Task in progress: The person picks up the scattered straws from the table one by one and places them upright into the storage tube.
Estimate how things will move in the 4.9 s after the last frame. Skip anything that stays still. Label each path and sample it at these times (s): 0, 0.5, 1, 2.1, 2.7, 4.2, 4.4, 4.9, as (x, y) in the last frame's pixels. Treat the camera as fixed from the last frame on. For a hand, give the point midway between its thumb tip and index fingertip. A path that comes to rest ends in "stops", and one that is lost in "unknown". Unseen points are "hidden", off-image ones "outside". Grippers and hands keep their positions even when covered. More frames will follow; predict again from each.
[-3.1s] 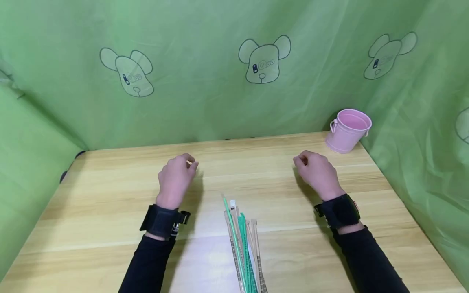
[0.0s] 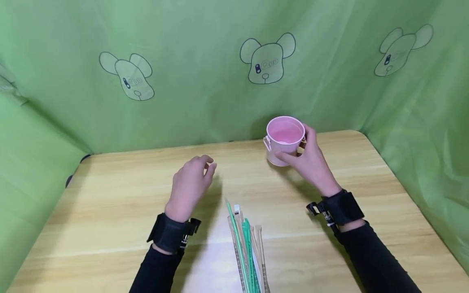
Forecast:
small pink bucket: (284, 141) (252, 155) (244, 162) (229, 163) stops
light green straw in clear wrapper: (237, 243) (237, 243) (237, 243) (237, 243) (231, 248) (187, 173) (177, 163) (177, 158)
left hand: (216, 165) (240, 156) (245, 160) (214, 178) (231, 213) (177, 152) (167, 147) (160, 161)
right hand: (289, 140) (260, 156) (250, 162) (270, 192) (264, 199) (262, 201) (262, 201) (257, 211)

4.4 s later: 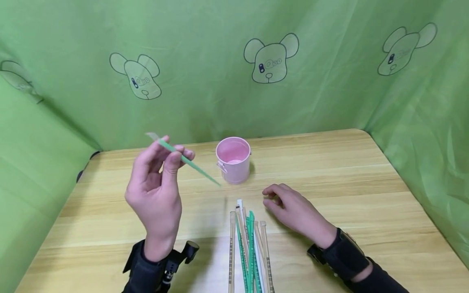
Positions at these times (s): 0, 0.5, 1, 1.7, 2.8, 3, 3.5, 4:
light green straw in clear wrapper: (186, 160) (187, 156) (217, 157) (218, 160) (217, 160) (223, 163) stops
brown paper-wrapped straw: hidden hidden (268, 259) (283, 258) (270, 247) (271, 241) (273, 227) (265, 171)
left hand: (175, 145) (169, 158) (211, 152) (220, 157) (219, 161) (223, 168) (223, 174) (235, 209)
right hand: (265, 198) (260, 208) (255, 218) (261, 214) (263, 194) (265, 187) (266, 177) (276, 144)

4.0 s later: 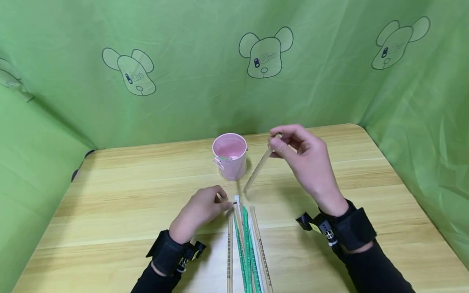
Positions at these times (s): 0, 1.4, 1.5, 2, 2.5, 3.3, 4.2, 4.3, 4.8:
brown paper-wrapped straw: (261, 165) (245, 150) stops
green paper-wrapped straw: (241, 253) (241, 249) (241, 249) (240, 250) (231, 242) (223, 245) (205, 188) (201, 175) (193, 150)
wide white paper-wrapped straw: (244, 239) (244, 239) (244, 239) (244, 239) (237, 229) stops
brown paper-wrapped straw: hidden (244, 243) (244, 243) (239, 240) (234, 237) stops
left hand: (232, 205) (243, 213) (242, 212) (245, 215) (235, 198) (228, 195) (195, 153) (186, 146) (161, 142)
right hand: (272, 139) (252, 141) (252, 141) (261, 149) (261, 148) (265, 174) (255, 202) (255, 204) (254, 218)

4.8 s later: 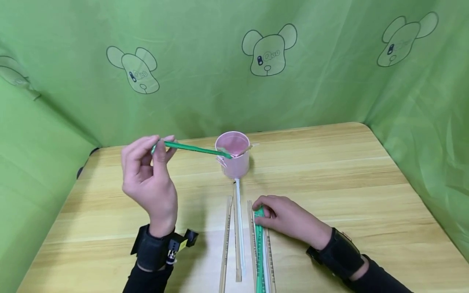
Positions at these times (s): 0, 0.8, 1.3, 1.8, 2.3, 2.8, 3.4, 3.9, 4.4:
green paper-wrapped straw: (195, 149) (225, 150) stops
green paper-wrapped straw: (261, 251) (260, 253) (269, 244) (262, 238) (264, 224) (261, 191) (261, 137) (250, 143) (243, 148)
left hand: (164, 141) (218, 152) (221, 168) (231, 188) (234, 202) (236, 209) stops
right hand: (256, 216) (257, 218) (260, 202) (258, 192) (261, 181) (266, 158) (280, 119) (254, 135) (243, 149)

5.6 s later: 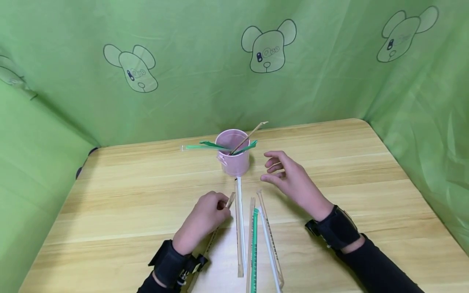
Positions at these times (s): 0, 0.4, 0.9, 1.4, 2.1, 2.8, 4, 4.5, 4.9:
brown paper-wrapped straw: (212, 238) (218, 216) (215, 174) (210, 162) (211, 139) (222, 150) (225, 153) stops
thin white paper-wrapped straw: (270, 250) (270, 250) (270, 250) (270, 250) (273, 251) (270, 240) (259, 203) (272, 171) (283, 140)
brown wrapped straw with bent tip: (272, 238) (272, 238) (272, 238) (273, 240) (278, 217) (277, 230) stops
left hand: (227, 211) (229, 184) (209, 162) (203, 157) (205, 132) (223, 147) (202, 153) (229, 189) (237, 199)
right hand: (265, 166) (263, 183) (261, 201) (257, 205) (259, 201) (261, 189) (271, 171) (284, 150) (296, 131)

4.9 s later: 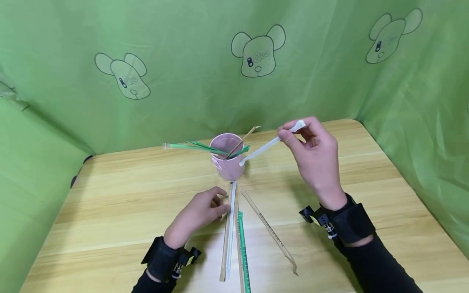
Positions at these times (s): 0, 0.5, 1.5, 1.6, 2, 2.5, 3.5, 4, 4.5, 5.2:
thin white paper-wrapped straw: (273, 142) (258, 139) (247, 147) stops
wide white paper-wrapped straw: (232, 229) (232, 229) (229, 229) (229, 230) (227, 231) (222, 228) (216, 208) (206, 160) (191, 139) (187, 132)
brown wrapped straw with bent tip: (271, 231) (271, 231) (271, 231) (271, 231) (271, 231) (271, 231) (271, 231) (272, 233) (275, 242) (275, 239)
left hand: (231, 202) (237, 207) (232, 206) (232, 209) (233, 217) (232, 214) (226, 198) (213, 164) (200, 144) (201, 137)
right hand: (285, 132) (266, 134) (257, 159) (258, 162) (257, 168) (256, 170) (251, 192) (251, 205) (253, 214) (258, 213)

